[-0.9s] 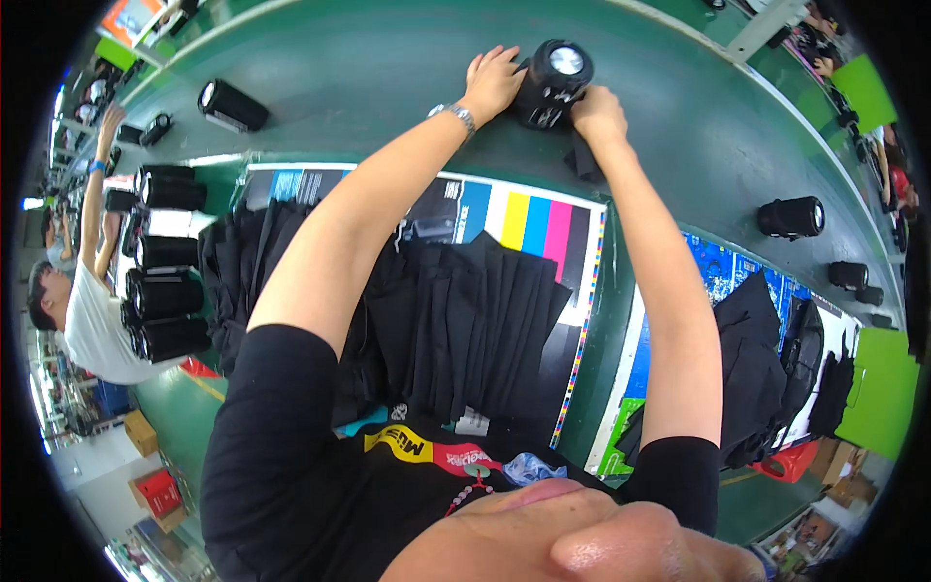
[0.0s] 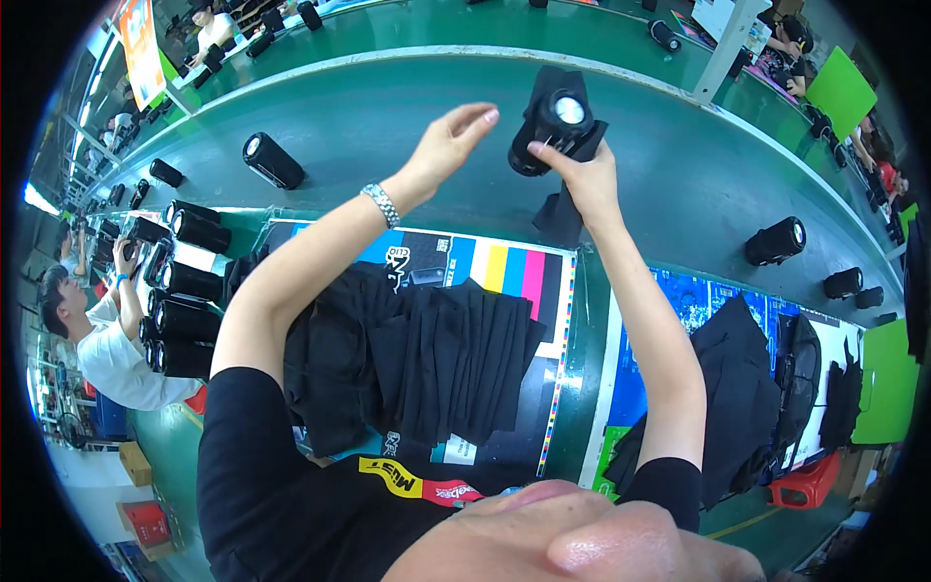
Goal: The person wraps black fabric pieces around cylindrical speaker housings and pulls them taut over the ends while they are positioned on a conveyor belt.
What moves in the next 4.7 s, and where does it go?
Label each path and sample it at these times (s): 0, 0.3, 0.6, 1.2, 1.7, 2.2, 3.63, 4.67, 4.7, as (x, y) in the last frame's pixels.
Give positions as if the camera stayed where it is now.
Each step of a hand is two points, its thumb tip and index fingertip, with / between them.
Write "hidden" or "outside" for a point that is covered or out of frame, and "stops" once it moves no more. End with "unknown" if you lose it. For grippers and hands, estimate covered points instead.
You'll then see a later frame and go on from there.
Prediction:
black cylindrical speaker: (550, 128) (545, 155) (560, 165) (576, 169) (595, 179) (597, 177) (621, 258) stops
black fabric sleeve: (553, 84) (535, 127) (570, 119) (582, 140) (597, 185) (592, 182) (620, 260) stops
black fabric piece: (561, 212) (569, 237) (586, 238) (646, 201) (625, 134) (614, 215) (471, 285) (363, 369) (364, 368)
black fabric sleeve: hidden hidden hidden hidden hidden hidden (434, 283) (308, 284) (307, 282)
left hand: (501, 117)/(503, 109) (543, 109)/(536, 103) (574, 125)/(562, 120) (558, 73)/(562, 80) (574, 119)/(600, 134) (576, 129)/(586, 145) (403, 247)/(419, 243) (278, 264)/(292, 253) (274, 263)/(286, 249)
right hand: (541, 145)/(561, 132) (530, 183)/(559, 156) (549, 172)/(572, 157) (642, 141)/(640, 142) (604, 124)/(603, 131) (648, 147)/(636, 159) (452, 252)/(447, 234) (304, 252)/(306, 231) (304, 248)/(307, 228)

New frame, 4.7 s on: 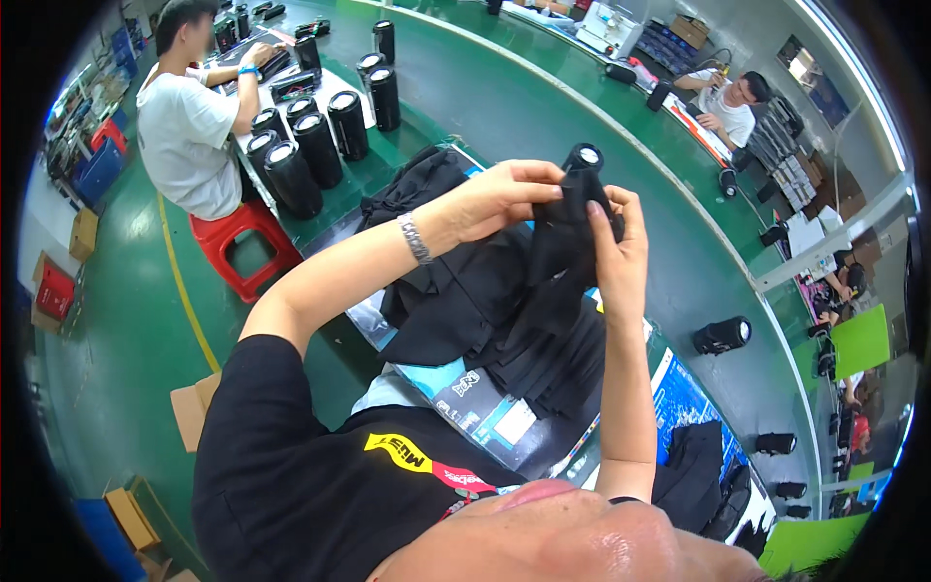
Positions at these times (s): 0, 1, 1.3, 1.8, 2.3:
black cylindrical speaker: (582, 164) (582, 164) (582, 164) (608, 208) (618, 211)
black fabric piece: (553, 306) (602, 238) (611, 234) (608, 255) (605, 271)
black fabric sleeve: (567, 223) (601, 175) (609, 184) (611, 198) (602, 221)
left hand: (559, 192)/(570, 192) (584, 155)/(587, 157) (601, 164)/(604, 170) (615, 165)/(605, 184) (593, 192)/(600, 193)
right hand: (594, 205)/(598, 196) (627, 175)/(627, 186) (636, 176)/(626, 185) (623, 203)/(617, 207) (625, 225)/(619, 230)

